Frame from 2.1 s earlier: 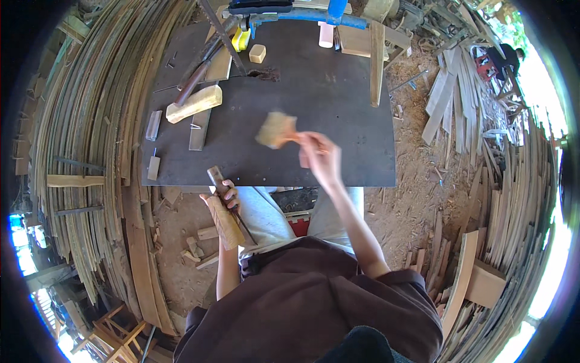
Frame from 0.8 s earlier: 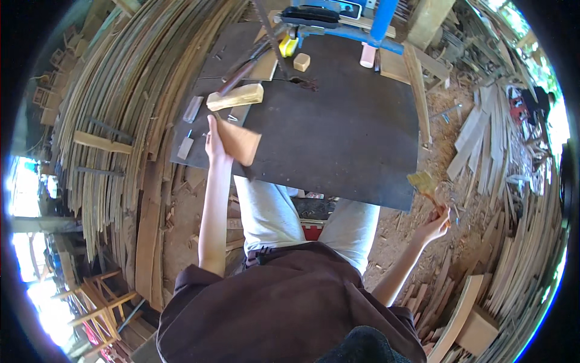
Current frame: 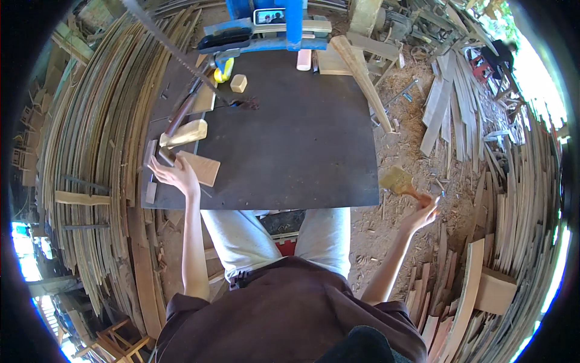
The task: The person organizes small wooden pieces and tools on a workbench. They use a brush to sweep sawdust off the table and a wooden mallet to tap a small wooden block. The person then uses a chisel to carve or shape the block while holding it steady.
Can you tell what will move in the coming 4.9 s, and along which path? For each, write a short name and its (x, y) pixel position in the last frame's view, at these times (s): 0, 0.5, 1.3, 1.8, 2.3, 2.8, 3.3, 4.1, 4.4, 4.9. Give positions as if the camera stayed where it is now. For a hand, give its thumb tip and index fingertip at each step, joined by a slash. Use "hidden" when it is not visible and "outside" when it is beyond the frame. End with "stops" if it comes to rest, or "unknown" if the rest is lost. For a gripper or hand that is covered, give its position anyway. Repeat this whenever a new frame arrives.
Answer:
paintbrush with orange handle: (403, 185) (389, 126) (327, 202) (338, 130) (281, 112) (406, 129) (314, 92) (373, 90) (309, 100) (332, 102)
long tapered wooden stick: (364, 82) (370, 94) (280, 177) (276, 163) (272, 171) (278, 175) (276, 175) (278, 175) (276, 176) (273, 177)
left hand: (176, 154)/(155, 156) (285, 139)/(286, 128) (266, 189)/(258, 172) (254, 182)/(243, 169) (264, 183)/(250, 169) (274, 184)/(257, 171) (275, 183)/(259, 172) (279, 184)/(261, 172) stops
right hand: (435, 199)/(428, 195) (367, 106)/(372, 106) (282, 179)/(285, 172) (316, 134)/(330, 120) (290, 103)/(284, 111) (427, 140)/(414, 137) (336, 91)/(328, 94) (389, 96)/(381, 96) (336, 95)/(326, 100) (359, 103)/(348, 105)

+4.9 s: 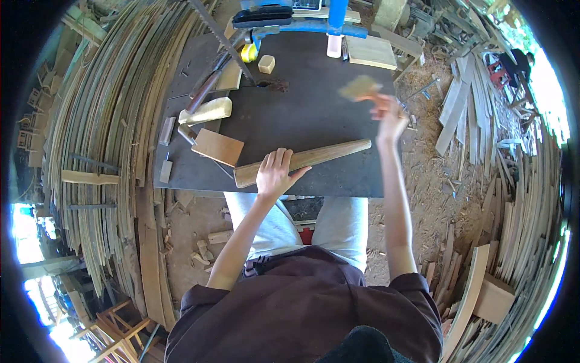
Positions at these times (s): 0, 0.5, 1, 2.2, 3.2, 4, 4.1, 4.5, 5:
paintbrush with orange handle: (365, 92) (331, 84) (319, 97) (267, 109) (379, 123) (359, 143) (358, 146) (357, 146) (354, 150)
long tapered wooden stick: (302, 160) (298, 160) (303, 159) (300, 158) (300, 165) (168, 162) (170, 155) (175, 143) (170, 154)
left hand: (308, 167)/(289, 154) (309, 166)/(290, 153) (310, 164)/(292, 152) (305, 166)/(291, 152) (307, 173)/(293, 156) (182, 161)/(168, 170) (183, 153)/(169, 163) (187, 141)/(177, 149) (188, 104)/(182, 100)
right hand: (392, 96)/(380, 97) (356, 85)/(346, 88) (338, 95)/(331, 99) (279, 105)/(276, 108) (380, 145)/(382, 135) (354, 173)/(355, 162) (352, 173)/(353, 162) (353, 173)/(353, 163) (348, 175)/(349, 165)

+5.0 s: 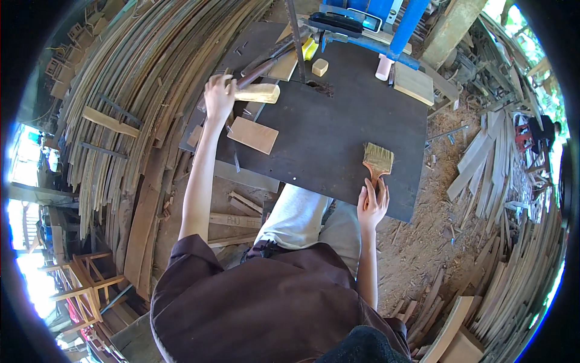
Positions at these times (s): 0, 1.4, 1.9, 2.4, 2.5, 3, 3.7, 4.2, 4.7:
long chisel with reddish-brown handle: (261, 70) (273, 154) (311, 161) (346, 182) (362, 205) (385, 217) (380, 232) (384, 230) (383, 228)
small wooden cube: (320, 67) (320, 67) (320, 67) (320, 67) (320, 67) (320, 67) (331, 98) (341, 129) (333, 164)
left hand: (235, 81)/(230, 76) (254, 182)/(243, 171) (312, 201)/(302, 183) (256, 167)/(254, 163) (224, 152)/(217, 147) (221, 156)/(205, 147) (333, 74)/(325, 58) (329, 120)/(342, 117) (332, 180)/(331, 149)
right hand: (366, 189)/(369, 179) (368, 188)/(369, 179) (352, 192)/(367, 173) (332, 191)/(338, 193) (355, 205)/(359, 213) (379, 200)/(382, 219) (376, 221)/(382, 235) (381, 223)/(388, 236) (386, 220)/(391, 234)

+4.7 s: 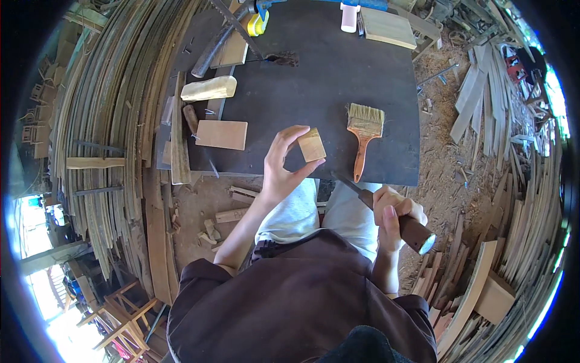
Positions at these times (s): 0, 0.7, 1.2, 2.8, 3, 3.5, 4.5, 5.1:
long chisel with reddish-brown handle: (385, 210) (388, 179) (384, 148) (355, 134) (348, 130) (342, 125) (376, 149) (375, 161)
left hand: (317, 162)/(306, 129) (315, 162)/(307, 142) (318, 165)/(309, 144) (321, 166)/(309, 150) (322, 167)/(309, 150) (330, 163)/(308, 131) (331, 166)/(306, 134) (324, 165)/(315, 143)
right hand: (386, 206)/(395, 219) (385, 186)/(405, 169) (400, 125)/(406, 141) (355, 91)/(367, 112) (348, 80)/(355, 104) (332, 75)/(338, 101) (388, 112)/(389, 128) (379, 139)/(384, 162)

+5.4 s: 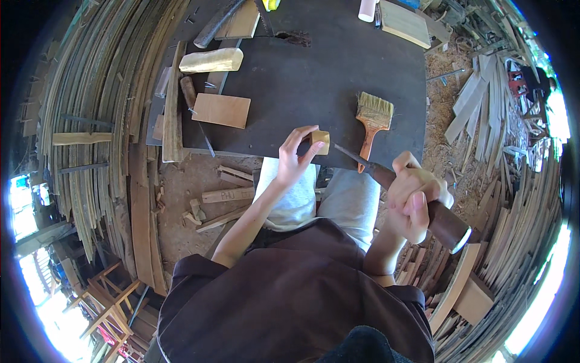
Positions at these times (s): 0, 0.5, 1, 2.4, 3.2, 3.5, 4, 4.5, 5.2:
long chisel with reddish-brown handle: (399, 186) (402, 158) (405, 126) (422, 171) (421, 191) (419, 189) (417, 187) (417, 187) (404, 180)
small wooden cube: (320, 142) (322, 130) (321, 130) (319, 138) (317, 135) (317, 136) (310, 142) stops
left hand: (322, 145)/(316, 126) (329, 145)/(313, 117) (321, 146)/(314, 120) (317, 149)/(311, 127) (320, 144)/(318, 126) (318, 140)/(315, 121) (311, 151)/(305, 127) (314, 153)/(305, 132) (317, 158)/(307, 133)
right hand: (411, 195)/(412, 207) (414, 159)/(413, 178) (410, 112)/(409, 142) (417, 148)/(416, 178) (407, 149)/(404, 173) (404, 150)/(401, 173) (404, 150)/(399, 171) (406, 146)/(404, 172) (405, 139)/(402, 169)

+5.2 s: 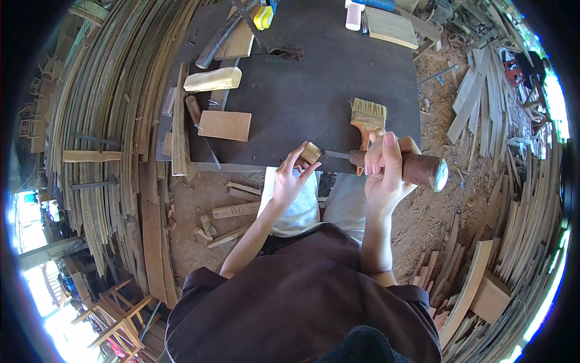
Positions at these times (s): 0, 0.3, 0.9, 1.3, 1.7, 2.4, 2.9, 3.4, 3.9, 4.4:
short chisel with dark wooden handle: (197, 118) (197, 118) (197, 118) (197, 118) (197, 118) (197, 118) (194, 121) (169, 132) (377, 215) (415, 228)
long chisel with reddish-brown handle: (376, 162) (371, 159) (369, 149) (391, 148) (377, 126) (365, 126) (360, 134) stops
left hand: (317, 165)/(305, 142) (317, 165)/(306, 142) (319, 165)/(306, 146) (320, 165)/(305, 148) (311, 166)/(295, 144) (212, 146)/(205, 150) (207, 144)/(203, 155) (189, 158)/(191, 172) (333, 228)/(327, 218) (190, 139)/(172, 139)
right hand: (387, 133)/(389, 162) (383, 129)/(386, 161) (374, 111)/(378, 135) (426, 115)/(418, 139) (428, 130)/(414, 137) (401, 133)/(381, 137) (386, 143)/(369, 149) (380, 149)/(363, 155) (433, 186)/(414, 197) (473, 247)/(456, 239)

